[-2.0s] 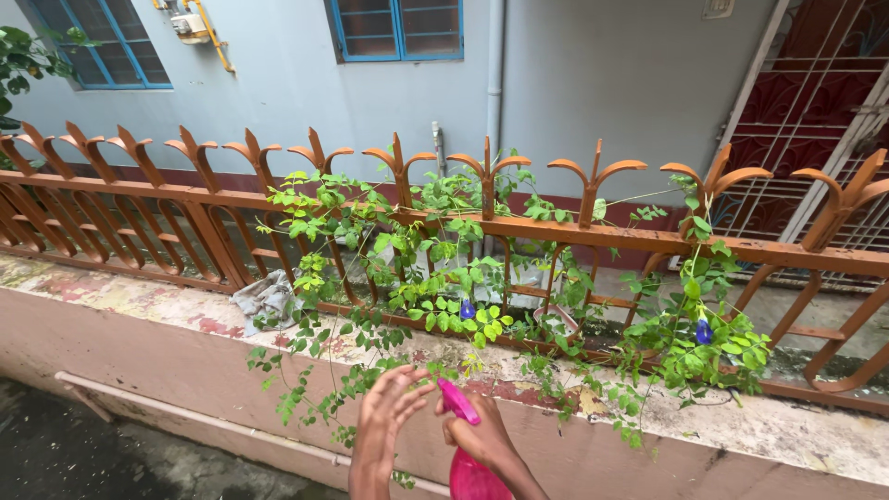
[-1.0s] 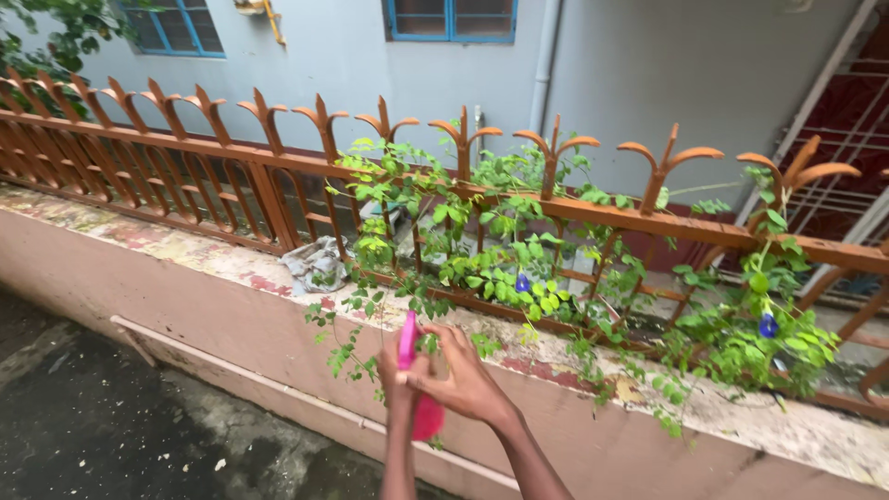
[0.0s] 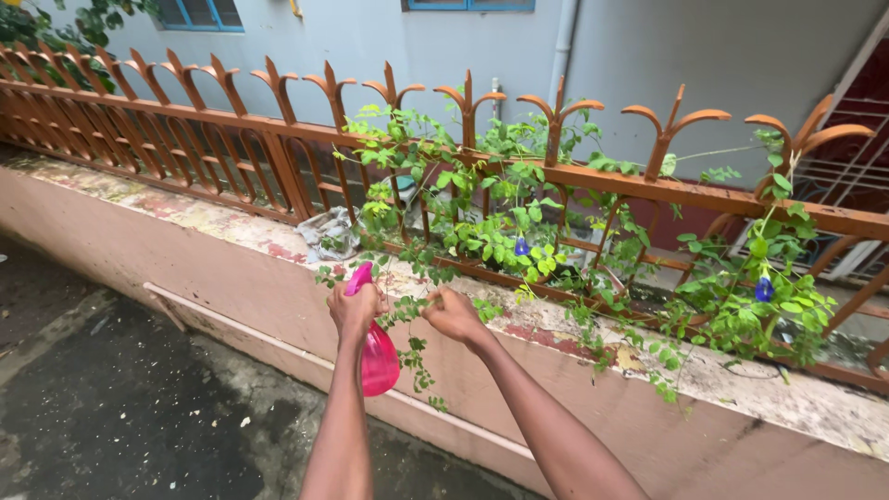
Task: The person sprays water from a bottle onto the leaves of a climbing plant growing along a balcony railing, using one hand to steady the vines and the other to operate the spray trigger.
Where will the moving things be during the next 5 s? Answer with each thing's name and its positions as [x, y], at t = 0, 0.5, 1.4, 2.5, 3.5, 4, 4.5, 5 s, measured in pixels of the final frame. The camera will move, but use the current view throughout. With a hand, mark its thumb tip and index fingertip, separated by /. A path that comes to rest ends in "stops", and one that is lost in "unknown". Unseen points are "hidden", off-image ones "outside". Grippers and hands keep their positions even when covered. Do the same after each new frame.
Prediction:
pink spray bottle: [372, 340] [381, 351] [360, 364] [382, 352] [360, 380] [342, 382] [324, 349] [316, 337]
trailing leafy vine branches: [406, 311] [413, 305] [398, 312] [436, 276] [424, 285] [424, 286] [421, 289] [424, 295]
left hand: [366, 287]/[378, 292] [378, 307]/[387, 310] [362, 319]/[374, 319] [391, 309]/[403, 311] [388, 346]/[399, 349] [382, 341]/[387, 350] [323, 303]/[334, 300] [315, 278]/[316, 280]
right hand: [420, 310]/[430, 298] [450, 313]/[447, 303] [387, 326]/[376, 302] [431, 226]/[426, 217] [418, 237]/[410, 230] [419, 233]/[410, 229] [422, 236]/[413, 234] [428, 246]/[417, 244]

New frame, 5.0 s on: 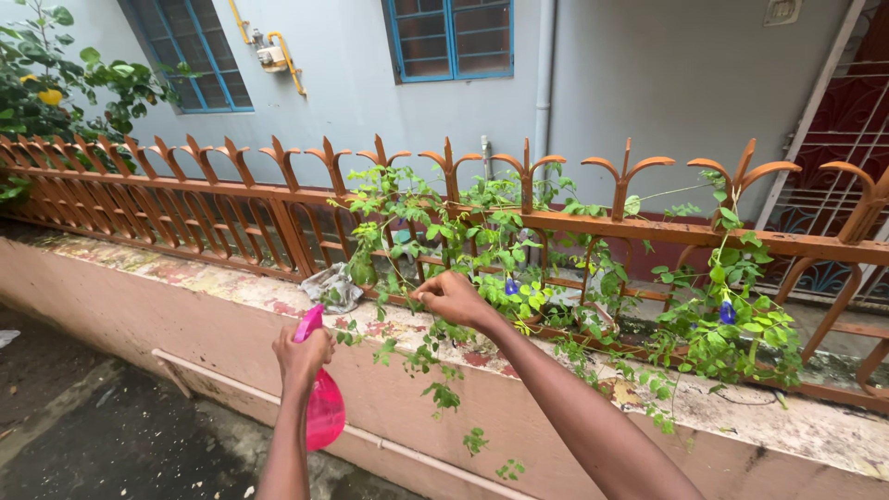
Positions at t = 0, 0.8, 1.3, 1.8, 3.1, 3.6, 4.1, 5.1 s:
pink spray bottle: [320, 389] [345, 354] [347, 354] [349, 352] [391, 352] [459, 385] [464, 374] [425, 323]
trailing leafy vine branches: [424, 344] [431, 348] [431, 351] [425, 352] [387, 319] stops
left hand: [320, 332]/[321, 334] [342, 306]/[354, 304] [337, 304]/[348, 302] [340, 301]/[352, 300] [413, 309]/[407, 298] [453, 332]/[441, 314] [427, 324]/[421, 325] [357, 257]/[357, 262]
right hand: [425, 297]/[415, 296] [431, 310]/[425, 308] [428, 315]/[424, 313] [423, 319]/[418, 316] [383, 360]/[402, 300] [436, 350]/[444, 339] [453, 334]/[457, 336] [419, 287]/[421, 287]

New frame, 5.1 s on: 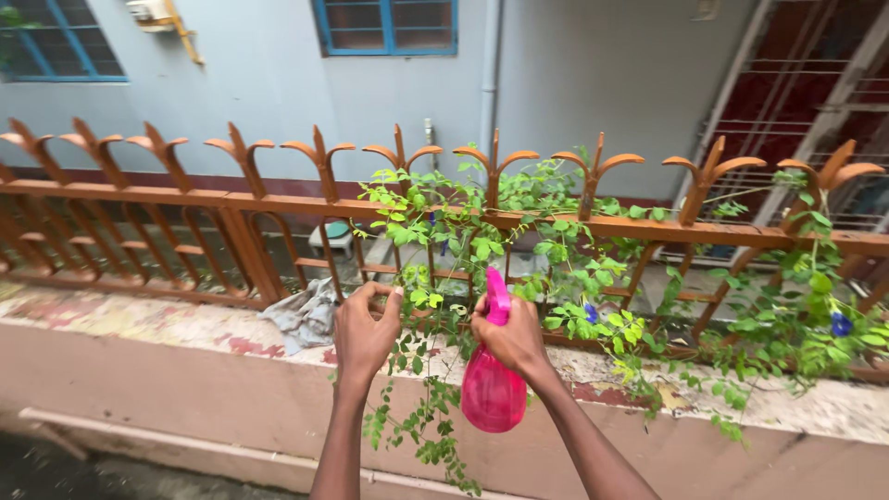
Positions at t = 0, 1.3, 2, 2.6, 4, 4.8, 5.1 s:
pink spray bottle: [493, 362] [488, 318] [490, 308] [490, 306] [494, 299] [497, 318] [480, 306]
left hand: [397, 292]/[391, 295] [396, 244]/[383, 245] [393, 221]/[381, 227] [392, 227]/[382, 231] [404, 228]/[383, 219] [400, 242]/[376, 226] [389, 249]/[366, 233]
right hand: [477, 319]/[476, 318] [456, 284]/[446, 271] [455, 269]/[457, 266] [458, 267]/[457, 264] [462, 263]/[460, 259] [459, 289]/[458, 288] [441, 281]/[432, 274]

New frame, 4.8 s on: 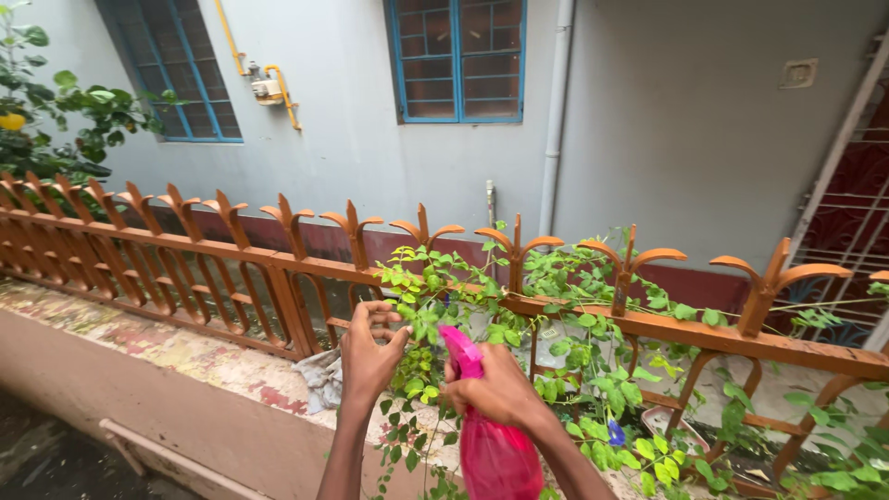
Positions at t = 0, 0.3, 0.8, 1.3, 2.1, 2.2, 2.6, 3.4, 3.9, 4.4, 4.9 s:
pink spray bottle: [492, 431] [471, 416] [490, 436] [542, 462] [568, 490] [564, 495] outside outside outside outside outside
trailing leafy vine branches: [414, 424] [414, 424] [414, 424] [414, 424] [414, 424] [414, 424] [414, 424] [404, 471] [386, 462] [395, 456] [416, 447]
left hand: [407, 328]/[386, 309] [393, 335]/[374, 316] [444, 345]/[433, 333] [476, 368]/[483, 356] [466, 384]/[474, 375] [465, 386]/[473, 376] [441, 394]/[452, 384] [378, 417]/[381, 426] [355, 431]/[360, 437] [362, 428]/[370, 436] [366, 436]/[359, 441]
right hand: [454, 390]/[454, 388] [432, 380]/[424, 371] [469, 383]/[473, 376] [537, 407]/[538, 394] [563, 434]/[557, 418] [554, 443]/[548, 426] [517, 458]/[511, 436] outside/[459, 481] outside/[428, 496] outside outside/[478, 487]

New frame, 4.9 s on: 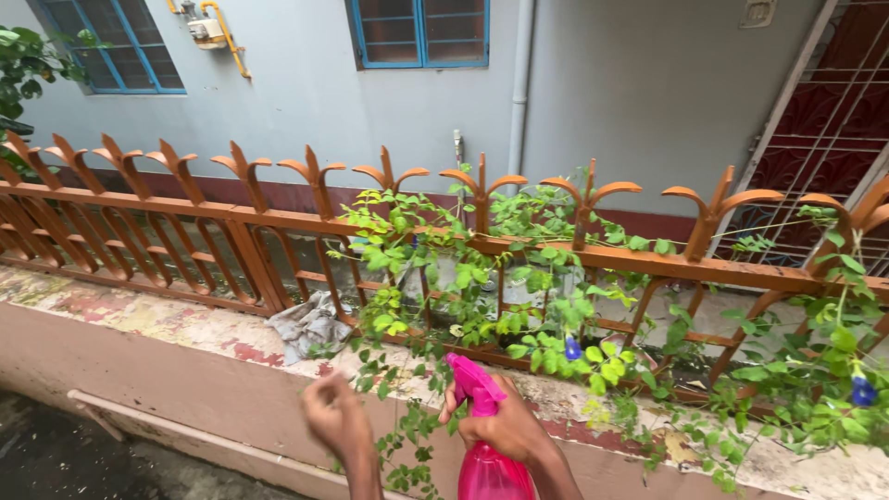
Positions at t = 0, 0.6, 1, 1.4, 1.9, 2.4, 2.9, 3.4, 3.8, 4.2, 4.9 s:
pink spray bottle: [489, 449] [522, 439] [537, 436] [534, 438] [538, 441] [505, 432] [483, 413] [485, 412] [485, 416] [496, 420] [505, 415]
trailing leafy vine branches: [396, 382] [427, 380] [405, 354] [398, 337] [393, 333] [383, 329] [384, 339] [366, 313] [381, 328] [380, 322] [387, 323]
left hand: [347, 376]/[341, 381] [481, 410]/[461, 385] [437, 346]/[447, 347] [400, 319]/[419, 300] [391, 316]/[402, 311] [380, 316]/[388, 308] [409, 329]/[433, 330] [426, 340]/[402, 343] [456, 351]/[438, 328] [444, 335]/[447, 331] [460, 342]/[462, 335]
right hand: [464, 434]/[453, 407] [494, 420]/[482, 395] [508, 417]/[494, 389] [500, 417]/[484, 395] [511, 426]/[499, 403] [488, 412]/[470, 380] [479, 380]/[466, 352] [479, 382]/[462, 348] [476, 385]/[464, 349] [481, 391]/[464, 357] [488, 381]/[481, 350]

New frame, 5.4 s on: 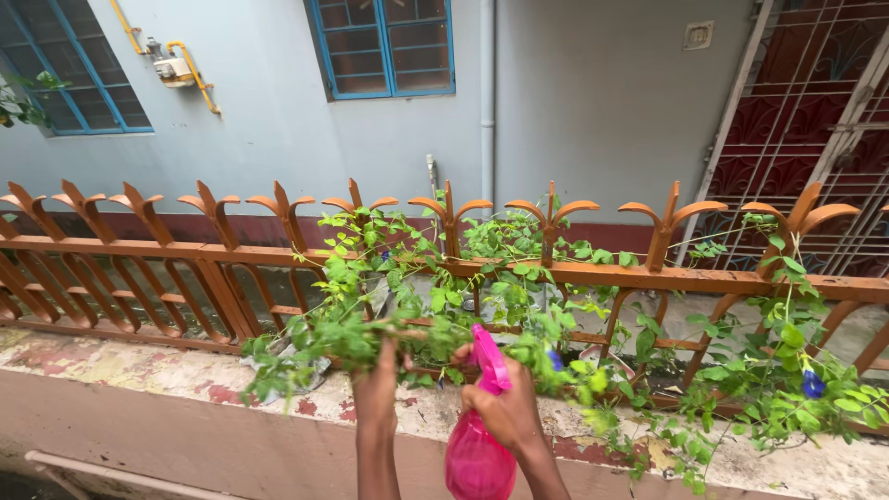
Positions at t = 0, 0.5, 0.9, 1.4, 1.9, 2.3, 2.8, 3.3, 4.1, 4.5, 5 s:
pink spray bottle: [482, 428] [480, 433] [474, 437] [476, 447] [480, 451] [485, 440] [498, 440] [468, 447] [436, 462] [431, 459] [484, 428]
trailing leafy vine branches: [350, 340] [346, 327] [344, 327] [347, 327] [349, 324] [350, 325] [355, 324] [369, 330] [381, 323] [378, 322] [373, 332]
left hand: [390, 330]/[393, 328] [377, 321]/[376, 315] [380, 323]/[372, 321] [386, 320]/[394, 314] [388, 319]/[394, 315] [388, 323]/[395, 319] [396, 322]/[403, 324] [431, 327]/[403, 322] [441, 343]/[437, 342] [438, 342]/[437, 354] [424, 329]/[413, 336]
right hand: [469, 390]/[459, 358] [463, 397]/[451, 381] [448, 396]/[442, 380] [451, 403]/[438, 398] [450, 409]/[437, 401] [464, 392]/[454, 384] [484, 383]/[468, 379] [438, 397]/[430, 405] [402, 423]/[402, 428] [391, 421]/[405, 424] [456, 374]/[450, 383]

